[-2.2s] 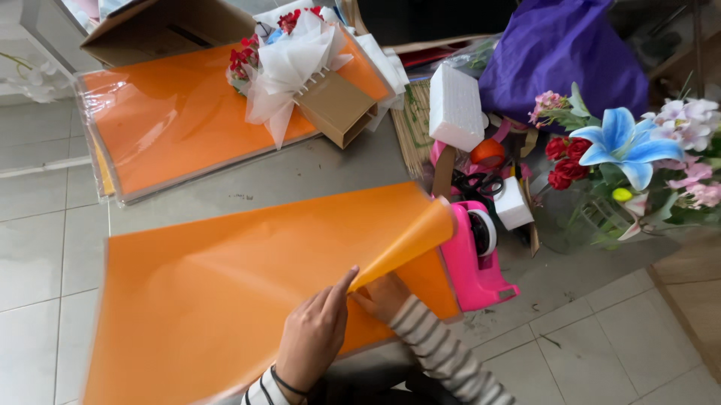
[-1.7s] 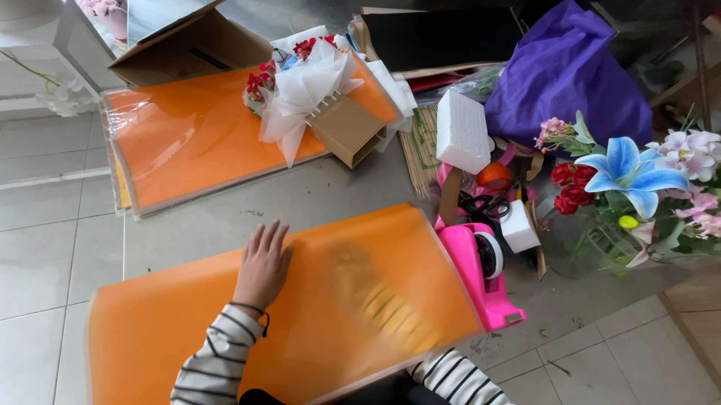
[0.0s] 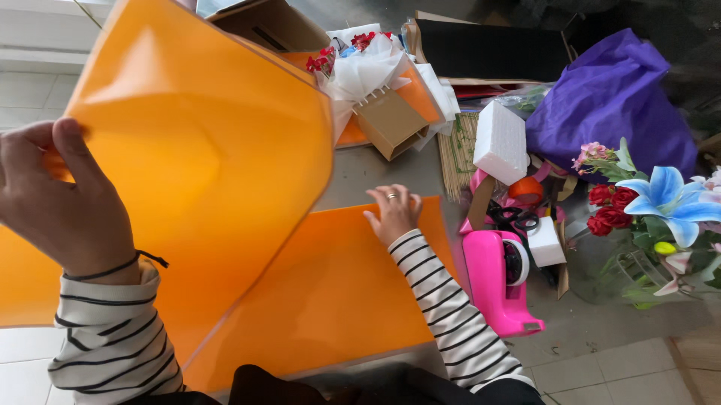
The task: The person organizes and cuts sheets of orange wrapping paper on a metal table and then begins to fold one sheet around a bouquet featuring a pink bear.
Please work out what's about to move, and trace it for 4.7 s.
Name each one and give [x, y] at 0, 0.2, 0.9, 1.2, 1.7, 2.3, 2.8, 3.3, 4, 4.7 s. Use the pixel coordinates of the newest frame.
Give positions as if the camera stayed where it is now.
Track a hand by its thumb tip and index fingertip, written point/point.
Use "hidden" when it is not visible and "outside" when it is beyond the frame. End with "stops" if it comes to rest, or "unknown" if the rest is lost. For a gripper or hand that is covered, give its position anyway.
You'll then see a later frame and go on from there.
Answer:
orange wrapping sheet: [180, 180] [215, 162] [369, 273] [393, 269] [406, 261] [358, 262] [362, 255] [345, 264] stops
left hand: [73, 128]/[85, 139] [304, 189]/[283, 188] [411, 332]/[416, 302] [418, 357]/[417, 306] [419, 348]/[432, 319] [397, 333]/[389, 316] [387, 326]/[380, 311] [302, 347]/[259, 319] [264, 336]/[265, 319] [271, 334]/[268, 325]
right hand: [366, 216]/[370, 202] [397, 214]/[403, 188] [449, 303]/[473, 291] [474, 306]/[483, 296] [454, 324]/[458, 311] [435, 326]/[439, 302] [432, 319]/[407, 301] [426, 329]/[398, 319] [418, 325]/[388, 320] [426, 323]/[391, 310]

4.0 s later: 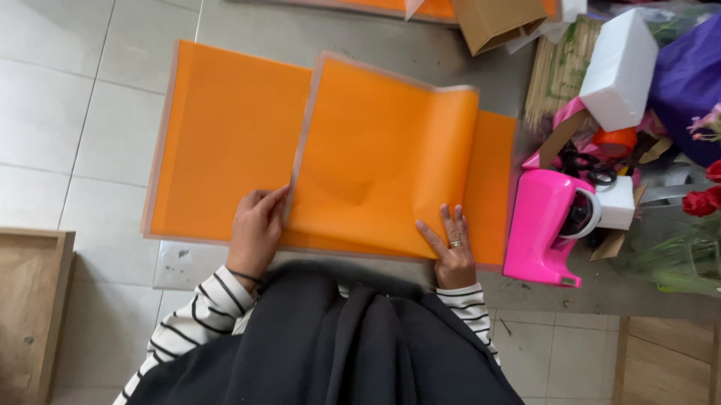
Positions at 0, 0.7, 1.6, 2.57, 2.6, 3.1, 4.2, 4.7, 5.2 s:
orange wrapping sheet: [381, 163] [383, 158] [390, 157] [384, 148] [384, 148] [389, 153] [364, 152] [362, 151] [352, 152]
black-handled scissors: [588, 169] [588, 169] [588, 169] [588, 169] [588, 169] [588, 169] [586, 156] [633, 187] [566, 288]
left hand: [284, 211]/[289, 195] [293, 211]/[292, 201] [286, 210]/[274, 177] [431, 197]/[437, 167] [431, 198]/[437, 167] [439, 201]/[441, 177] [434, 191]/[429, 161] [440, 196]/[443, 167] [440, 199]/[439, 168]
right hand: [446, 244]/[417, 231] [452, 244]/[422, 221] [380, 229]/[391, 197] [412, 222]/[418, 195] [417, 218]/[424, 190] [455, 135]/[465, 107] [571, 159]/[610, 153] [640, 186]/[653, 178] [512, 301]/[556, 272]

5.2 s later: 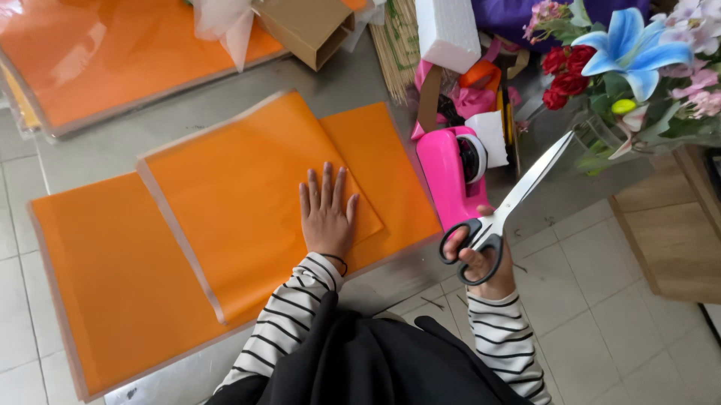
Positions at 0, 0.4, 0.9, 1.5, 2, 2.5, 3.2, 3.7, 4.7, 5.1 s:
orange wrapping sheet: [257, 202] [258, 195] [256, 193] [255, 196] [255, 196] [254, 194] [256, 197] [255, 191] [316, 172] [316, 172]
orange wrapping half-sheet: hidden hidden hidden hidden hidden hidden hidden hidden [233, 227] [241, 211]
black-handled scissors: [499, 219] [450, 278] [422, 271] [422, 272] [408, 262] [398, 254] [377, 209] [359, 153] [409, 175] [405, 184]
left hand: [359, 201]/[344, 174] [358, 198]/[346, 172] [360, 197]/[348, 170] [360, 197]/[348, 172] [357, 196]/[342, 170] [358, 197]/[340, 170] [360, 197]/[340, 169] [351, 197]/[339, 167] [318, 254]/[313, 234] [332, 191]/[311, 185]
right hand: [462, 256]/[484, 211] [441, 312]/[456, 275] [426, 315]/[438, 277] [426, 318]/[439, 280] [405, 303]/[423, 272] [398, 289]/[416, 303] [385, 237]/[397, 248] [375, 180]/[379, 189] [416, 205]/[426, 197] [412, 211]/[421, 200]

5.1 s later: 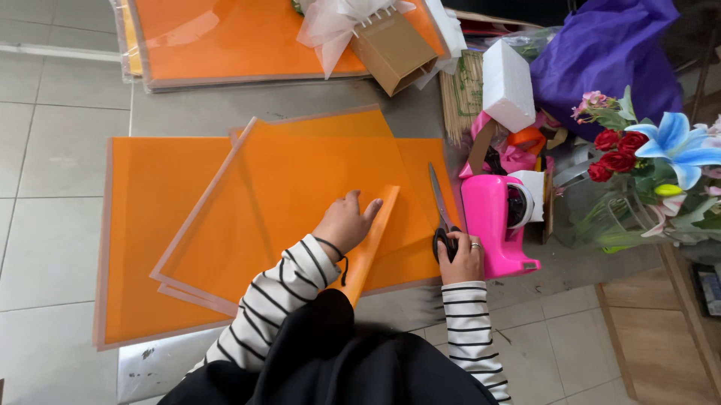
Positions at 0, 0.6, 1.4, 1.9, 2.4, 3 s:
orange wrapping sheet: [377, 186] [377, 186] [350, 197] [398, 173] [431, 165] [373, 198]
orange wrapping half-sheet: [287, 208] [222, 225] [206, 152] [234, 213] [269, 216] [252, 205]
left hand: [379, 210]/[356, 201] [328, 216]/[316, 187] [236, 200]/[243, 188] [280, 289]/[292, 265] [332, 285]/[340, 259] [322, 329]/[348, 266]
right hand: [442, 250]/[453, 241] [448, 251]/[456, 243] [373, 269]/[381, 263] [436, 235]/[443, 230] [449, 247]/[452, 247] [406, 277]/[390, 259]

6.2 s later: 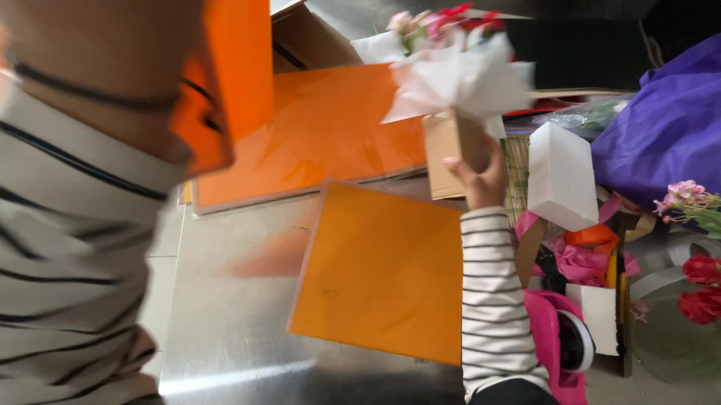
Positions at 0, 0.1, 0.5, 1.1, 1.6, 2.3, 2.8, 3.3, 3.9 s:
orange wrapping sheet: [389, 270] [389, 270] [389, 270] [389, 270] [389, 270] [389, 270] [389, 270] [361, 298] [368, 302]
orange wrapping half-sheet: hidden [160, 122] [304, 132] [223, 148] [224, 148] [220, 160] [282, 106] [262, 130] [262, 130]
long orange wrapping sheets: hidden [137, 161] [403, 109] [323, 108] [329, 116] [314, 118] [274, 126] [278, 150] [278, 150]
pink bear bouquet in cardboard box: [456, 96] [545, 97] [681, 167] [464, 160] [590, 179] [588, 198] [455, 140] [384, 145] [384, 145]
right hand: [445, 168]/[487, 141] [496, 183]/[552, 163] [609, 264]/[704, 243] [458, 252]/[510, 209] [530, 277]/[616, 250] [532, 292]/[625, 271] [448, 233]/[499, 194] [406, 270]/[410, 246] [395, 379]/[418, 340]

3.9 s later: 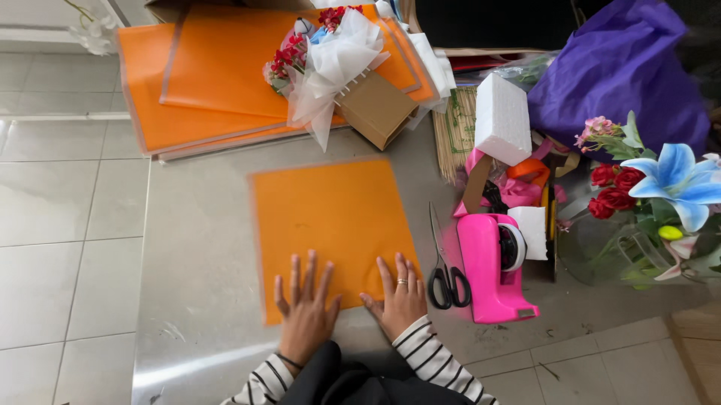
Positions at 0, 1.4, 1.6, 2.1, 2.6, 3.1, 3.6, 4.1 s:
orange wrapping sheet: [336, 236] [294, 276] [321, 265] [343, 246] [339, 250] [327, 253] [312, 275] [326, 281]
left hand: [337, 300]/[332, 270] [360, 323]/[359, 316] [370, 332]/[360, 323] [333, 314]/[314, 278] [232, 301]/[211, 279] [239, 313]/[201, 287] [250, 322]/[221, 298] [282, 324]/[279, 296]
right hand: [363, 303]/[382, 267] [373, 326]/[378, 284] [383, 316]/[383, 288] [392, 297]/[391, 302] [481, 269]/[482, 271] [498, 277]/[503, 279] [318, 318]/[321, 319] [351, 339]/[339, 305]

